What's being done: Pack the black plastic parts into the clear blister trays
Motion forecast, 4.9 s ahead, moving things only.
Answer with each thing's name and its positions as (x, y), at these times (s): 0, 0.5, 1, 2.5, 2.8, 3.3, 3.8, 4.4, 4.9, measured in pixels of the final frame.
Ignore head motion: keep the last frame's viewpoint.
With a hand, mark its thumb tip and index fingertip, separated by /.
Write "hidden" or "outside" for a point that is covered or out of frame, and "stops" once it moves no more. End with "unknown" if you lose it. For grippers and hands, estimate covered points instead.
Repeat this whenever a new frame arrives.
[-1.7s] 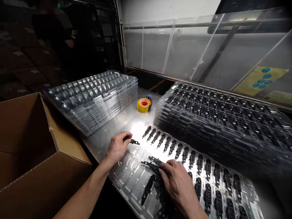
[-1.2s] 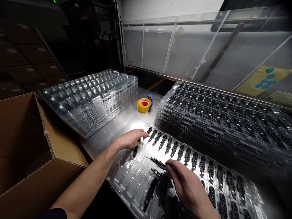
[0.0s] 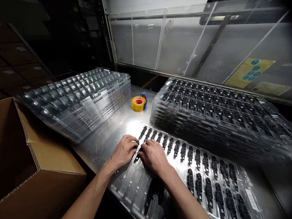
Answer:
black plastic part: (138, 156) (142, 150) stops
black plastic part: (154, 170) (154, 170) (163, 168) (147, 155) (149, 153) stops
black plastic part: hidden (157, 172) (164, 181) (156, 161) (157, 160) (151, 164) (156, 156) stops
black plastic part: hidden hidden hidden hidden hidden hidden (156, 181) (162, 174) (160, 168)
black plastic part: hidden hidden hidden hidden hidden hidden hidden (168, 178) (173, 167)
left hand: (134, 148)/(140, 147) (134, 148)/(140, 144) (154, 175)/(157, 174) (141, 163)/(145, 166) (141, 162)/(147, 159) (144, 166)/(148, 165) (145, 168)/(149, 166) (157, 177)/(160, 176) (154, 169)/(156, 171)
right hand: (140, 152)/(143, 151) (162, 158)/(160, 155) (170, 181)/(167, 176) (161, 165)/(162, 164) (161, 162)/(161, 163) (156, 159)/(154, 163) (161, 164)/(159, 160) (171, 178)/(166, 176) (177, 159)/(176, 164)

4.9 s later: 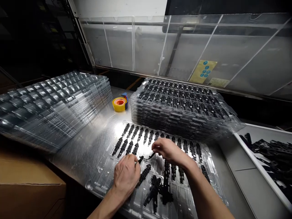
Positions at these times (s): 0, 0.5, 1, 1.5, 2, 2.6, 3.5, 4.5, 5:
black plastic part: (140, 160) (140, 154) (140, 155) (141, 151) stops
black plastic part: (145, 174) (145, 174) (145, 174) (145, 174) (144, 174) (153, 159) hidden hidden (157, 158)
black plastic part: hidden hidden (131, 189) (131, 189) (134, 179) (136, 169) (160, 163) hidden hidden
black plastic part: (166, 195) (166, 195) (166, 195) (166, 195) (166, 195) (166, 195) (170, 192) (167, 201) outside
left hand: (135, 162)/(137, 163) (136, 155)/(137, 158) (136, 154)/(138, 155) (137, 157)/(140, 155) (139, 181)/(142, 178) (132, 177)/(134, 180) (157, 156)/(160, 156) (168, 171)/(169, 165) (176, 176)/(179, 173)
right hand: (154, 149)/(153, 153) (152, 143)/(151, 145) (148, 148)/(147, 147) (147, 155)/(146, 152) (151, 170)/(148, 167) (155, 151)/(153, 148) (173, 185)/(168, 179) (171, 205)/(165, 203) outside/(200, 214)

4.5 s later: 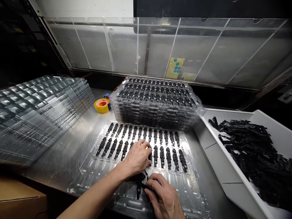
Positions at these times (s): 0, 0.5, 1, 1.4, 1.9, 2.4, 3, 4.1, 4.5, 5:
black plastic part: hidden (170, 185) (176, 178) (186, 194) (186, 192) (187, 198) (188, 196) stops
black plastic part: (147, 186) (178, 192) (211, 196) (216, 195) (201, 200) (192, 192) (191, 191) (183, 188) (179, 184) (184, 187)
left hand: (150, 161)/(150, 155) (155, 163)/(158, 160) (163, 173)/(170, 171) (182, 180)/(183, 182) (180, 178)/(185, 171) (182, 192)/(186, 182) (179, 171)/(183, 166) (179, 164)/(178, 164) stops
right hand: (151, 189)/(146, 188) (179, 193)/(174, 189) (218, 204)/(212, 196) (226, 211)/(218, 203) (212, 202)/(204, 203) (197, 190)/(186, 174) (199, 199)/(189, 184) (187, 200)/(182, 186) (182, 187)/(178, 182) (187, 190)/(179, 182)

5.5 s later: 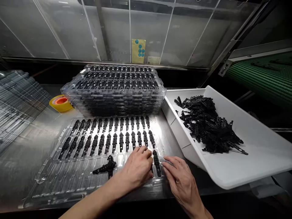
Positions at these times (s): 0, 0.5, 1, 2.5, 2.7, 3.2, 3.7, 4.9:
black plastic part: (110, 167) (110, 167) (110, 167) (104, 187) (137, 165) (135, 167) (138, 160) (141, 162)
black plastic part: (102, 170) (102, 170) (102, 170) (112, 171) (111, 164) (132, 158) (131, 162) (129, 163)
left hand: (153, 174)/(151, 164) (153, 167)/(152, 161) (150, 169)/(152, 159) (114, 170)/(114, 177) (113, 164)/(115, 165) (130, 161)/(132, 155) (108, 155)/(112, 155) (103, 165)/(108, 161)
right hand: (167, 169)/(162, 164) (167, 168)/(162, 164) (165, 168)/(159, 163) (122, 175)/(124, 171) (143, 158)/(144, 154) (138, 169)/(135, 160) (138, 166)/(134, 159) (168, 150)/(167, 139)

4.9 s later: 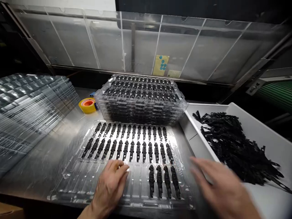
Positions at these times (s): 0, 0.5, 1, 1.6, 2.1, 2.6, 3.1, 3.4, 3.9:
black plastic part: hidden hidden hidden (144, 184) (118, 174) (125, 175) (122, 185) (124, 181) (129, 185)
black plastic part: hidden hidden (254, 153) (159, 186) (141, 178) (139, 178) (132, 183) (135, 180) (145, 178)
right hand: (193, 168)/(190, 156) (233, 157)/(225, 151) (253, 151)/(250, 147) (163, 187)/(158, 182) (140, 176)/(137, 174) (139, 175)/(139, 177) (139, 189)/(132, 179) (142, 185)/(137, 181) (145, 203)/(135, 212)

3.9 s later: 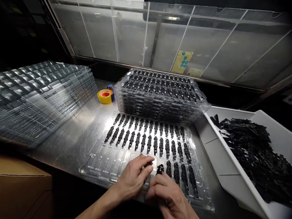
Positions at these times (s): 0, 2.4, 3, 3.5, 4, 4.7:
black plastic part: (145, 173) (152, 161) stops
black plastic part: hidden (137, 164) (113, 165) (116, 163) (118, 152) (118, 152)
black plastic part: hidden hidden (129, 165) (135, 160) (125, 161) (123, 166)
black plastic part: hidden hidden (134, 159) (142, 158) (135, 158) (145, 169)
left hand: (151, 168)/(156, 164) (140, 178)/(142, 167) (110, 158)/(115, 159) (116, 158)/(120, 156) (123, 164)/(126, 161) (125, 152)/(128, 151)
right hand: (160, 192)/(149, 198) (138, 178)/(135, 173) (130, 161)/(131, 156) (136, 158)/(138, 155) (130, 160)/(131, 158) (142, 168)/(139, 165)

